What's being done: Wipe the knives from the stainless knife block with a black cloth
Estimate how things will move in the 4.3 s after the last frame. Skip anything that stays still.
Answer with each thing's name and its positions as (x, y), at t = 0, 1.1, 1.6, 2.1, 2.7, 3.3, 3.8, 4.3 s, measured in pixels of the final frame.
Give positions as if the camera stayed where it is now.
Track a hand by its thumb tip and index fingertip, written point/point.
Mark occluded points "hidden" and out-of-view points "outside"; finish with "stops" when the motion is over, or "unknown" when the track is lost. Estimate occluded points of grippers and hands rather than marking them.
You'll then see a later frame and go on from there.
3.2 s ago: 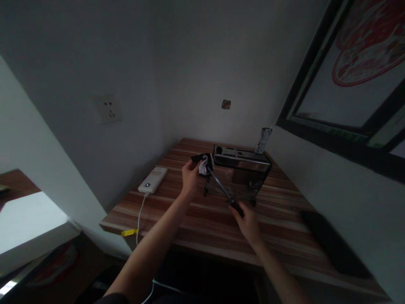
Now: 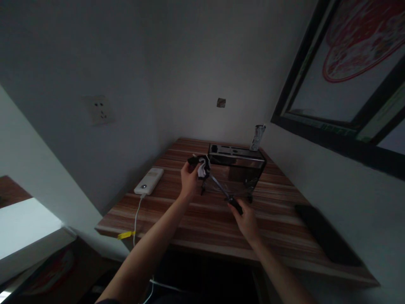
black cloth with white markings: (200, 165) (230, 193) (225, 187) (202, 167) (199, 165) (228, 191) (231, 194) (216, 177)
left hand: (201, 164)/(199, 160) (230, 193)/(229, 187) (225, 186)/(225, 182) (203, 164)/(202, 162) (200, 163)/(199, 161) (230, 192)/(227, 185) (233, 194)/(229, 186) (217, 175)/(214, 171)

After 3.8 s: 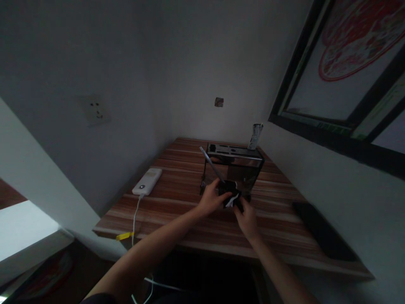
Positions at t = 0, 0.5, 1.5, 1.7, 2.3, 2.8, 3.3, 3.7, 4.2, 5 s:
black cloth with white markings: (230, 193) (215, 176) (214, 176) (224, 186) (229, 193) (222, 183) (197, 164) (192, 161) (212, 175) (229, 193)
left hand: (232, 193)/(227, 185) (216, 174)/(212, 170) (215, 176)/(210, 173) (225, 187)/(221, 182) (232, 194)/(227, 185) (224, 183)/(220, 178) (198, 162)/(196, 161) (192, 159)/(191, 157) (215, 174)/(211, 170) (230, 194)/(228, 185)

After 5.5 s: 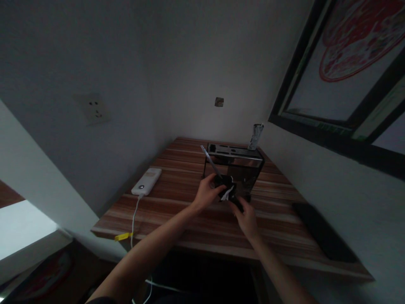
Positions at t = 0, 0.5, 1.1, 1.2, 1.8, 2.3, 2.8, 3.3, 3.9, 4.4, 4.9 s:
black cloth with white markings: (225, 187) (206, 171) (192, 161) (196, 163) (226, 187) (231, 193) (227, 188) (205, 169) (195, 162) (229, 190) (231, 192)
slim steel knife with black handle: (221, 179) (219, 184) (216, 186) (216, 186) (221, 180) (222, 179) (222, 179) (219, 185) (217, 187) (223, 179) (222, 179)
left hand: (225, 186)/(222, 180) (208, 169)/(206, 166) (193, 160)/(191, 156) (197, 162)/(195, 158) (227, 189)/(224, 183) (231, 194)/(229, 187) (227, 188)/(225, 182) (207, 167)/(204, 164) (195, 161)/(193, 159) (230, 191)/(227, 184) (232, 193)/(229, 187)

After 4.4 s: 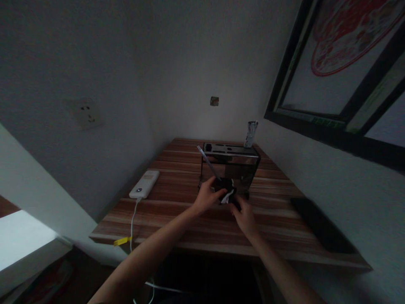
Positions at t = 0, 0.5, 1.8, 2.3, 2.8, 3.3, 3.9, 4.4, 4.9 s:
black cloth with white markings: (225, 189) (227, 190) (186, 162) (199, 169) (227, 192) (225, 190) (227, 188) (227, 191) (225, 191)
slim steel knife with black handle: (219, 178) (219, 178) (212, 187) (216, 185) (219, 179) (217, 178) (222, 176) (220, 177) (218, 178)
left hand: (226, 190)/(223, 183) (228, 192)/(225, 185) (186, 160)/(184, 156) (201, 167)/(199, 164) (226, 190)/(223, 185) (226, 190)/(222, 186) (226, 190)/(226, 184) (228, 193)/(227, 187) (226, 191)/(224, 187)

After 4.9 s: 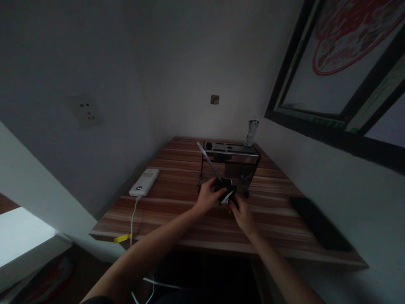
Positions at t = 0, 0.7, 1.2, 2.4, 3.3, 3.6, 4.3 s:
black cloth with white markings: (225, 189) (211, 175) (187, 161) (226, 190) (218, 181) (200, 167) (192, 163)
slim steel knife with black handle: (218, 177) (215, 179) (211, 185) (220, 176) (217, 178) (213, 182) (212, 184)
left hand: (227, 189)/(224, 185) (211, 173)/(209, 170) (186, 159)/(186, 158) (227, 190)/(224, 184) (219, 179)/(217, 176) (200, 165)/(199, 162) (192, 161)/(190, 158)

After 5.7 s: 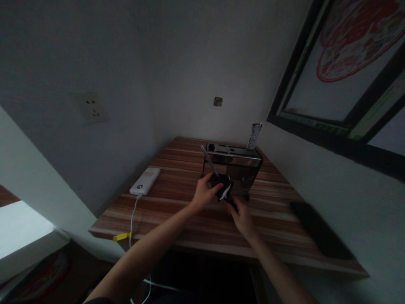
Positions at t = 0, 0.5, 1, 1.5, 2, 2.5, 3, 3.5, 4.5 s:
black cloth with white markings: (222, 186) (205, 170) (189, 160) (210, 173) (228, 193) (227, 192) (216, 179) (193, 162) (217, 181)
slim steel knife with black handle: (220, 178) (215, 184) (213, 186) (217, 183) (221, 178) (221, 177) (218, 180) (213, 186) (218, 181)
left hand: (222, 184)/(220, 179) (205, 167)/(203, 166) (188, 158)/(187, 157) (210, 171)/(208, 169) (231, 193)/(227, 187) (230, 191)/(225, 187) (218, 176)/(216, 174) (194, 160)/(193, 158) (217, 179)/(215, 175)

